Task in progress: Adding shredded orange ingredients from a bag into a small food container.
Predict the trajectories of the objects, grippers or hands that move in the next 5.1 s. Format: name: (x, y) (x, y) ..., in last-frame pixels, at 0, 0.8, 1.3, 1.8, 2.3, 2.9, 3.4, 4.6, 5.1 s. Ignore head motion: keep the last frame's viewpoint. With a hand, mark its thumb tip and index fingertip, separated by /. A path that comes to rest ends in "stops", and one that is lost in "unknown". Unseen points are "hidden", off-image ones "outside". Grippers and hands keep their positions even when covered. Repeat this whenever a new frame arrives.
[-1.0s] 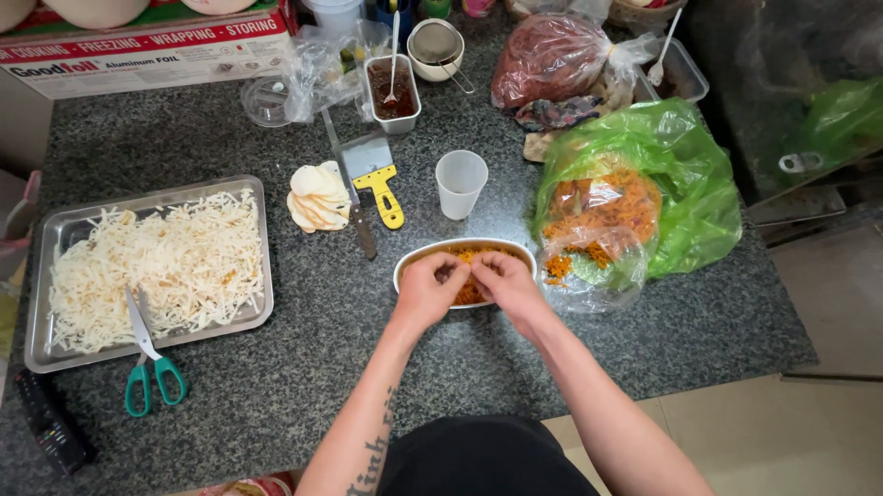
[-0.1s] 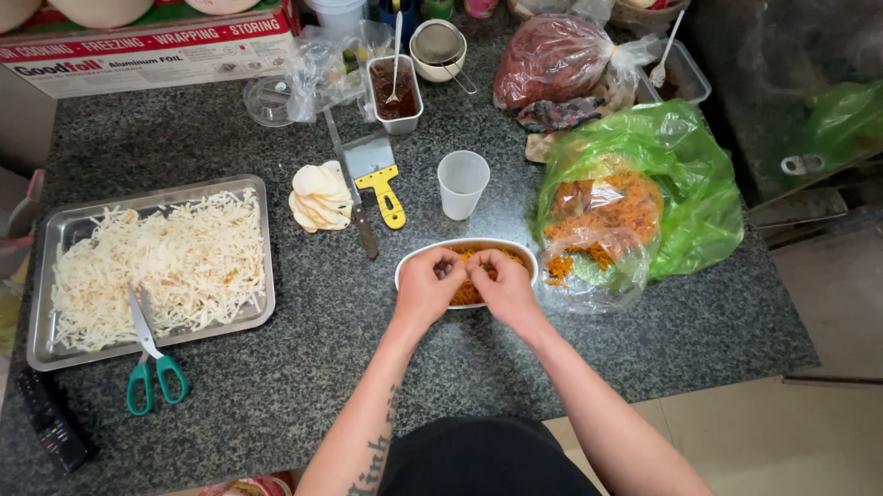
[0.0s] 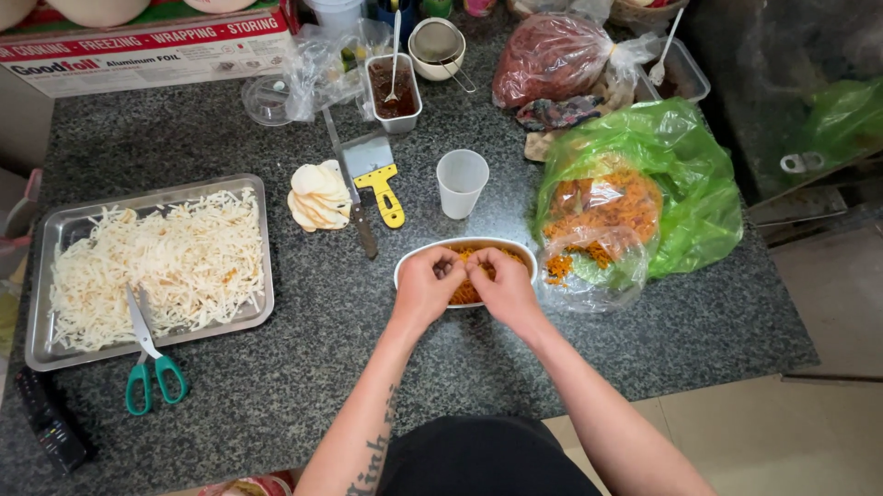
clump of shredded orange food: (464, 260) (434, 259) (462, 262) (463, 262) (463, 265) (428, 264) (457, 266) stops
left hand: (462, 269)/(461, 267) (448, 264)/(451, 261) (464, 271)/(462, 264) (464, 272)/(462, 266) (463, 275)/(460, 271) (442, 267)/(446, 264) (456, 273)/(456, 269) stops
right hand: (465, 271)/(466, 268) (487, 263)/(479, 265) (474, 271)/(469, 271) (474, 272)/(473, 274) (469, 273)/(472, 277) (488, 258)/(481, 265) (469, 276)/(467, 271) stops

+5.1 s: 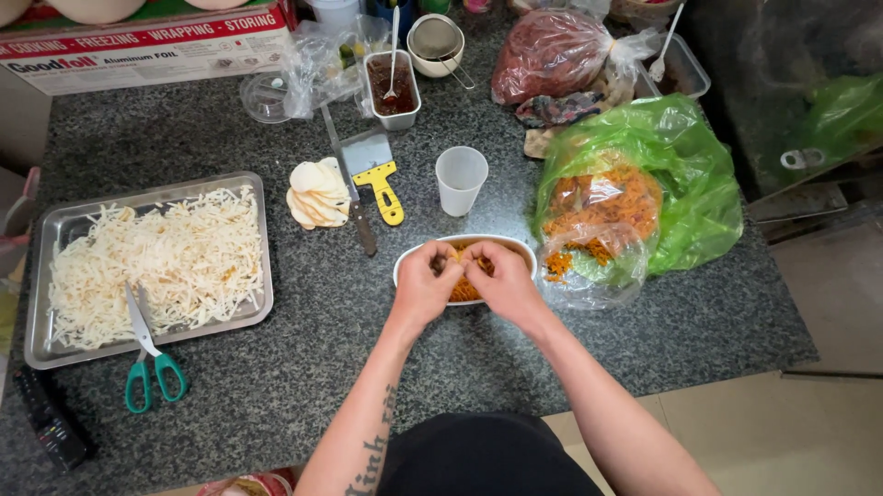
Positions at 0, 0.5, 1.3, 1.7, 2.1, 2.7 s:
clump of shredded orange food: (455, 259) (432, 263) (440, 262) (465, 261) (465, 262) (430, 267)
left hand: (456, 265)/(456, 263) (445, 267)/(443, 263) (452, 264)/(449, 264) (467, 274)/(463, 265) (464, 272)/(464, 271) (437, 262)/(442, 267)
right hand: (465, 269)/(464, 266) (489, 249)/(484, 250) (472, 262)/(469, 270) (476, 260)/(476, 265) (474, 260)/(471, 273) (483, 258)/(478, 266)

